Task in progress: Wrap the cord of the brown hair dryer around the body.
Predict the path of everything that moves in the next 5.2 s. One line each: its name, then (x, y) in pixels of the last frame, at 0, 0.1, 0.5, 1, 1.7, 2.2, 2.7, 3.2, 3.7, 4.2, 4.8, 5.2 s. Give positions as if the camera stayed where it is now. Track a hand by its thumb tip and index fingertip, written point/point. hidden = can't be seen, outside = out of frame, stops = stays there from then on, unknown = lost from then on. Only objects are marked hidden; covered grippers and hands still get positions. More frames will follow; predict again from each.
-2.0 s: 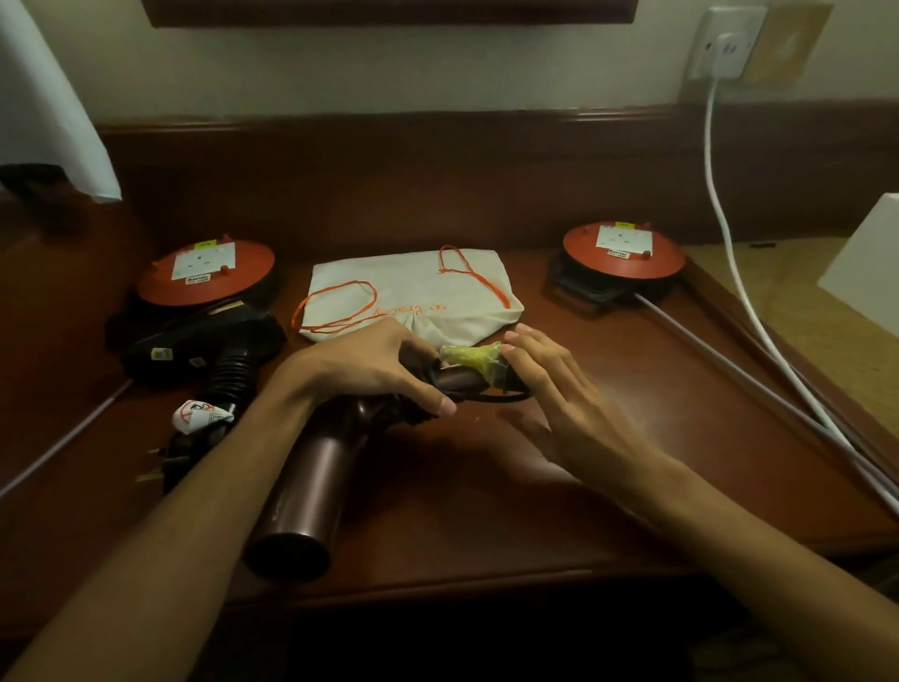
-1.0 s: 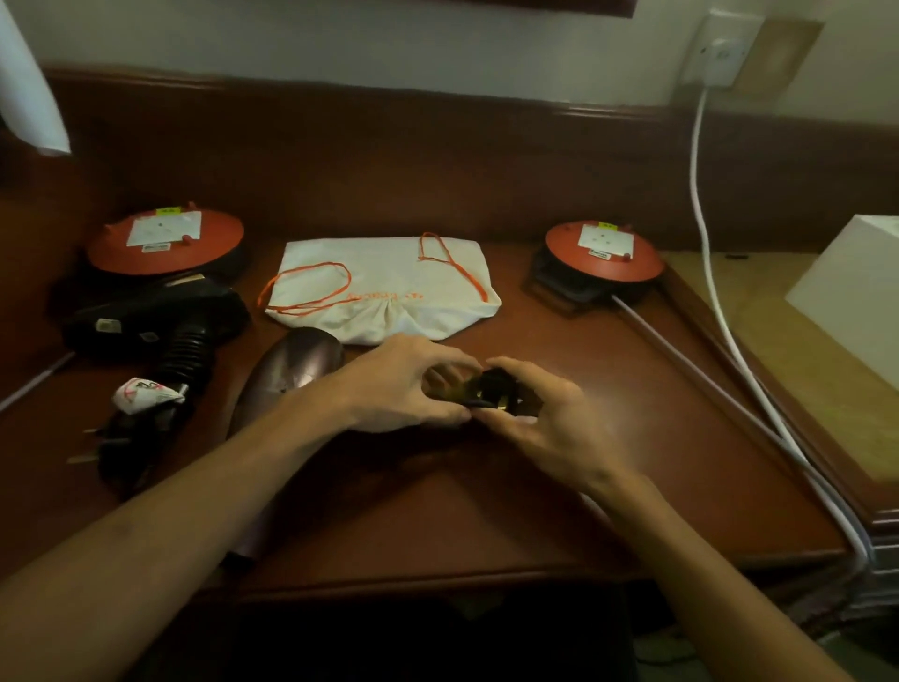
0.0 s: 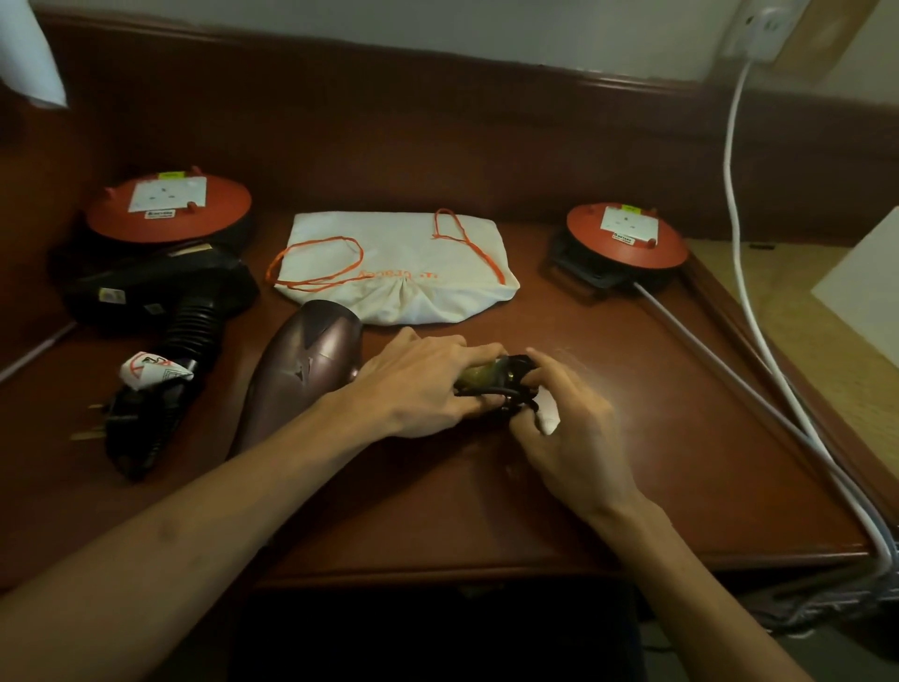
brown hair dryer with cord: (316, 368) (316, 369) (316, 364) (319, 365) (319, 362) (319, 357) (320, 354) (323, 356) (324, 355) (324, 354) (325, 346) (322, 344)
left hand: (506, 392)/(507, 355) (504, 394)/(505, 350) (504, 408)/(520, 335) (516, 414)/(515, 344) (515, 409)/(513, 350) (518, 402)/(501, 360) (519, 399)/(516, 359) (507, 377)/(509, 361) (505, 362)/(501, 357) (513, 361)/(515, 337) (493, 349)/(494, 335) (491, 413)/(487, 386)
right hand: (525, 412)/(523, 381) (523, 410)/(521, 376) (522, 413)/(512, 359) (526, 409)/(525, 364) (527, 397)/(528, 364) (520, 394)/(515, 372) (524, 391)/(513, 369) (528, 397)/(522, 362) (527, 365)/(510, 362) (525, 361)/(506, 370) (527, 371)/(503, 373) (500, 436)/(503, 398)

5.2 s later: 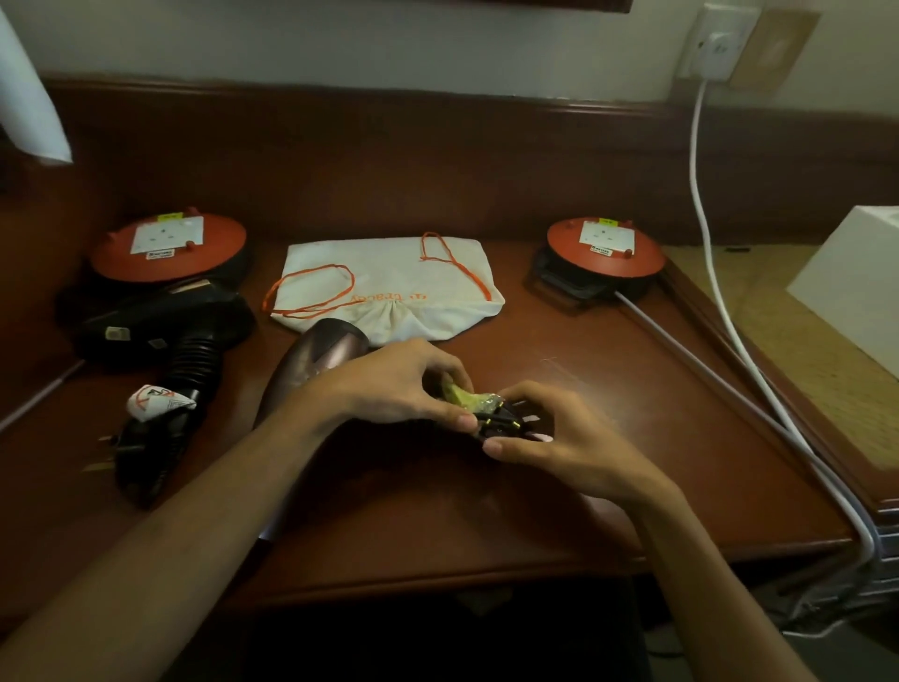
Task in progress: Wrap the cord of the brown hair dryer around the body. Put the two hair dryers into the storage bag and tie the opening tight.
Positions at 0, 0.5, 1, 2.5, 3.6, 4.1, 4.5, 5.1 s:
brown hair dryer with cord: (316, 368) (339, 385) (470, 353) (628, 324) (644, 326) stops
left hand: (477, 425)/(474, 399) (354, 409)/(298, 338) (473, 370)/(454, 290) (424, 323)/(428, 298) (395, 328)/(388, 311) (394, 325)/(391, 315) (397, 327)/(389, 319) (361, 324)/(354, 320)
right hand: (487, 445)/(489, 409) (448, 398)/(442, 390) (517, 426)/(509, 349) (594, 338)/(597, 316) (400, 322)/(418, 324) (406, 330)/(423, 332) (398, 332)/(414, 330) (432, 309)/(444, 308)

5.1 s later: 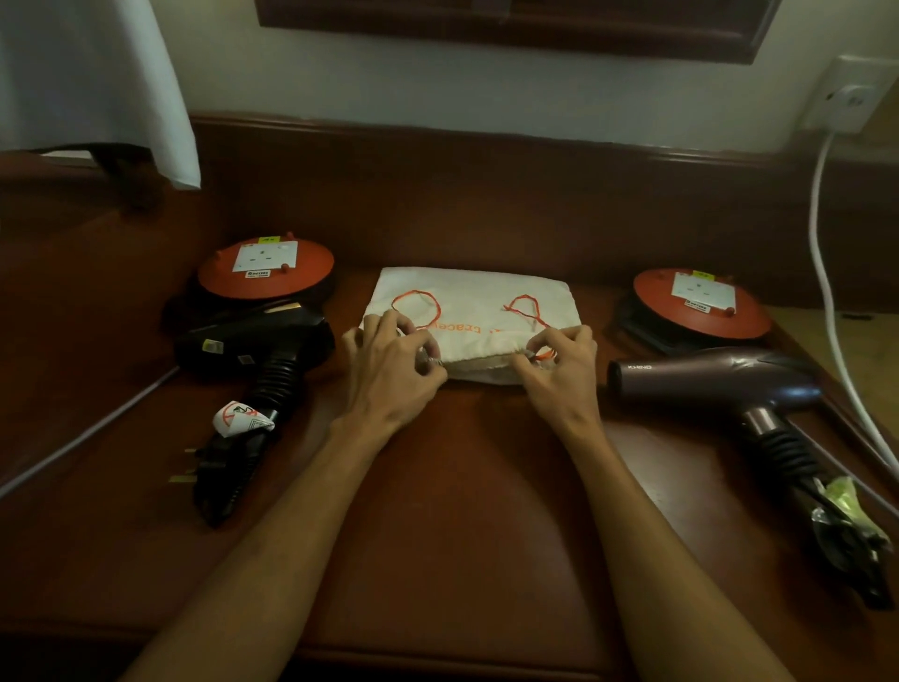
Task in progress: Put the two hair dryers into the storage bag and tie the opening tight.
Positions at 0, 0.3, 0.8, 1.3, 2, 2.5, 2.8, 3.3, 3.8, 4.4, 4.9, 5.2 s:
white drawstring storage bag: (473, 321) (474, 322) (475, 327) (482, 331) (490, 348) (490, 361) (490, 360) (493, 351) (482, 351) (466, 404) (463, 400) (480, 382)
left hand: (438, 360)/(431, 355) (446, 350)/(448, 337) (450, 385)/(466, 347) (405, 359)/(419, 357) (380, 366)/(391, 352) (371, 386)/(382, 391) (385, 392)/(374, 390) (354, 383)/(360, 367) (337, 365)/(322, 351) (337, 444)/(341, 440) (570, 455)/(562, 446) (592, 439)/(566, 430)
right hand: (512, 352)/(525, 352) (525, 343)/(534, 338) (533, 356)/(526, 334) (561, 374)/(546, 314) (585, 399)/(585, 386) (574, 421)/(546, 379) (580, 408)/(556, 386) (608, 407)/(605, 400) (598, 416)/(597, 403) (600, 488)/(596, 486) (752, 471)/(771, 403) (753, 460)/(779, 394)

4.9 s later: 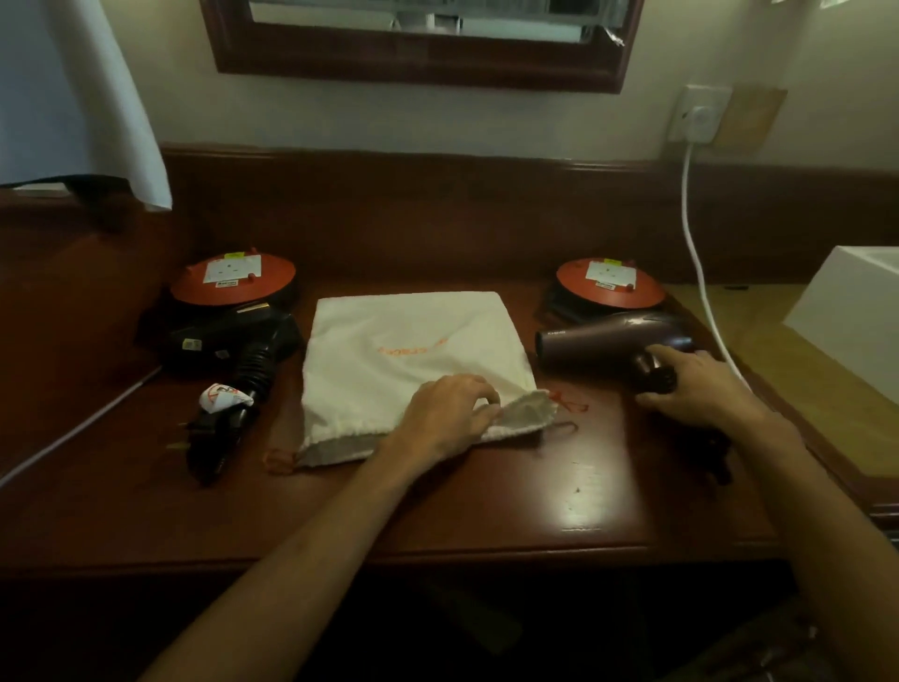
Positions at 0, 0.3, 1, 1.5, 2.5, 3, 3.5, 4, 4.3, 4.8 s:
brown hair dryer with cord: (639, 352) (640, 348) (505, 388) (512, 366) (504, 366) (521, 339) (526, 345) hidden hidden hidden
white drawstring storage bag: (414, 368) (430, 354) (428, 344) (427, 345) (456, 368) (466, 359) (476, 354) (473, 352) (465, 351) (462, 352)
left hand: (503, 402)/(498, 399) (522, 391)/(503, 389) (533, 320)/(530, 321) (538, 320)/(532, 318) (566, 304)/(558, 305) (579, 297)/(568, 299) (567, 314)/(553, 316) (472, 368)/(448, 335) (459, 370)/(442, 333) (458, 372)/(443, 335)
right hand: (641, 401)/(655, 350) (642, 393)/(659, 342) (567, 455)/(541, 386) (538, 436)/(540, 369) (485, 389)/(498, 343) (520, 355)/(535, 336) (513, 376)/(531, 355) (496, 317)/(482, 310) (491, 362)/(486, 332) (506, 361)/(490, 331)

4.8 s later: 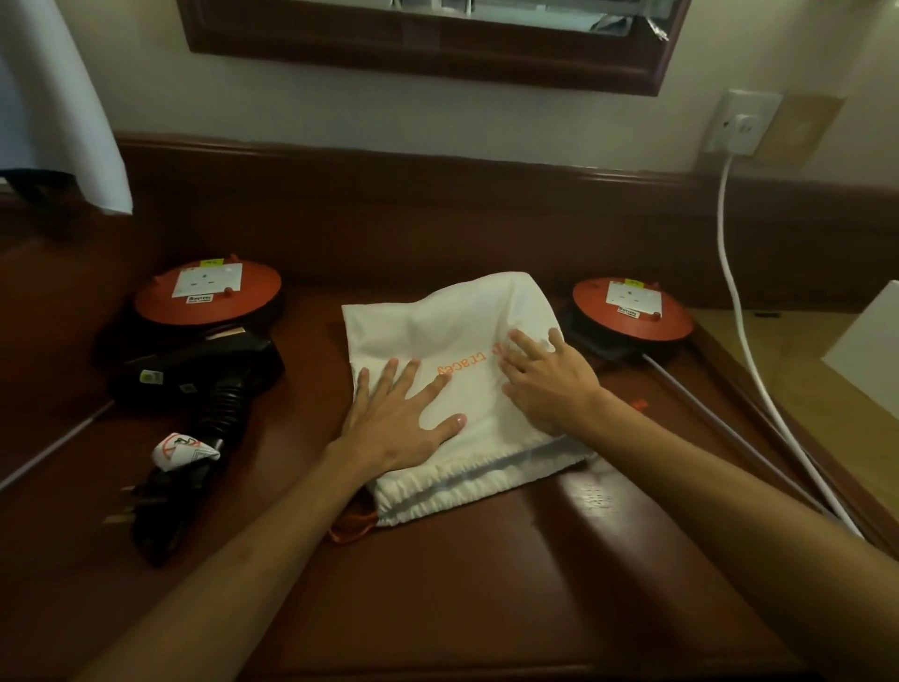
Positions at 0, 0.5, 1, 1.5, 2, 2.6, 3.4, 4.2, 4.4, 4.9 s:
black hair dryer with cord: (214, 387) (214, 387) (198, 398) (303, 368) (505, 382) (506, 460) (458, 384) hidden hidden hidden
white drawstring storage bag: (466, 391) (465, 384) (465, 393) (465, 393) (451, 397) (506, 378) (521, 390) (470, 386) (461, 377) (456, 379)
left hand: (461, 415)/(444, 366) (392, 401)/(376, 366) (255, 402)/(222, 365) (337, 378)/(314, 365) (447, 435)/(448, 419) (452, 348)/(458, 350) (460, 340)/(456, 320) (477, 441)/(442, 432) (452, 426)/(426, 427) (325, 469)/(306, 453)
right hand: (515, 399)/(497, 362) (461, 440)/(467, 416) (460, 440)/(462, 414) (394, 449)/(394, 397) (527, 442)/(523, 377) (564, 529)/(542, 438) (442, 430)/(448, 374) (571, 412)/(586, 388) (556, 445)/(571, 431) (582, 456)/(585, 463)

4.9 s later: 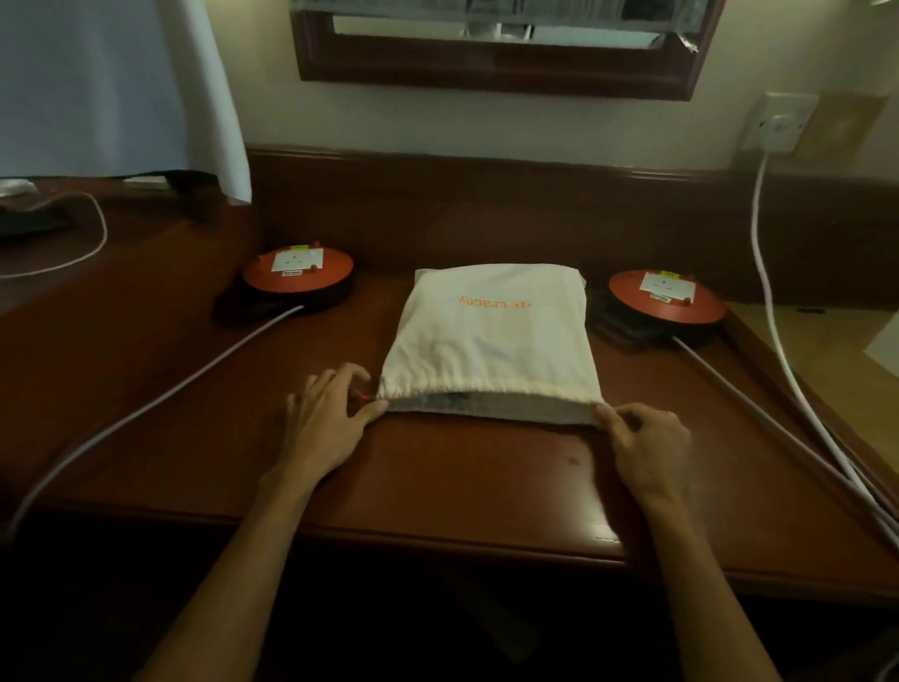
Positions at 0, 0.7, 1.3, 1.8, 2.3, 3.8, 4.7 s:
left hand: (386, 400)/(372, 387) (305, 391)/(290, 360) (386, 382)/(379, 391) (439, 384)/(432, 369) (442, 389)/(426, 399) (342, 378)/(337, 374) (490, 266)/(478, 257)
right hand: (601, 406)/(604, 414) (634, 423)/(647, 399) (581, 402)/(588, 424) (550, 386)/(562, 376) (541, 395)/(549, 414) (637, 376)/(624, 348) (505, 284)/(512, 268)

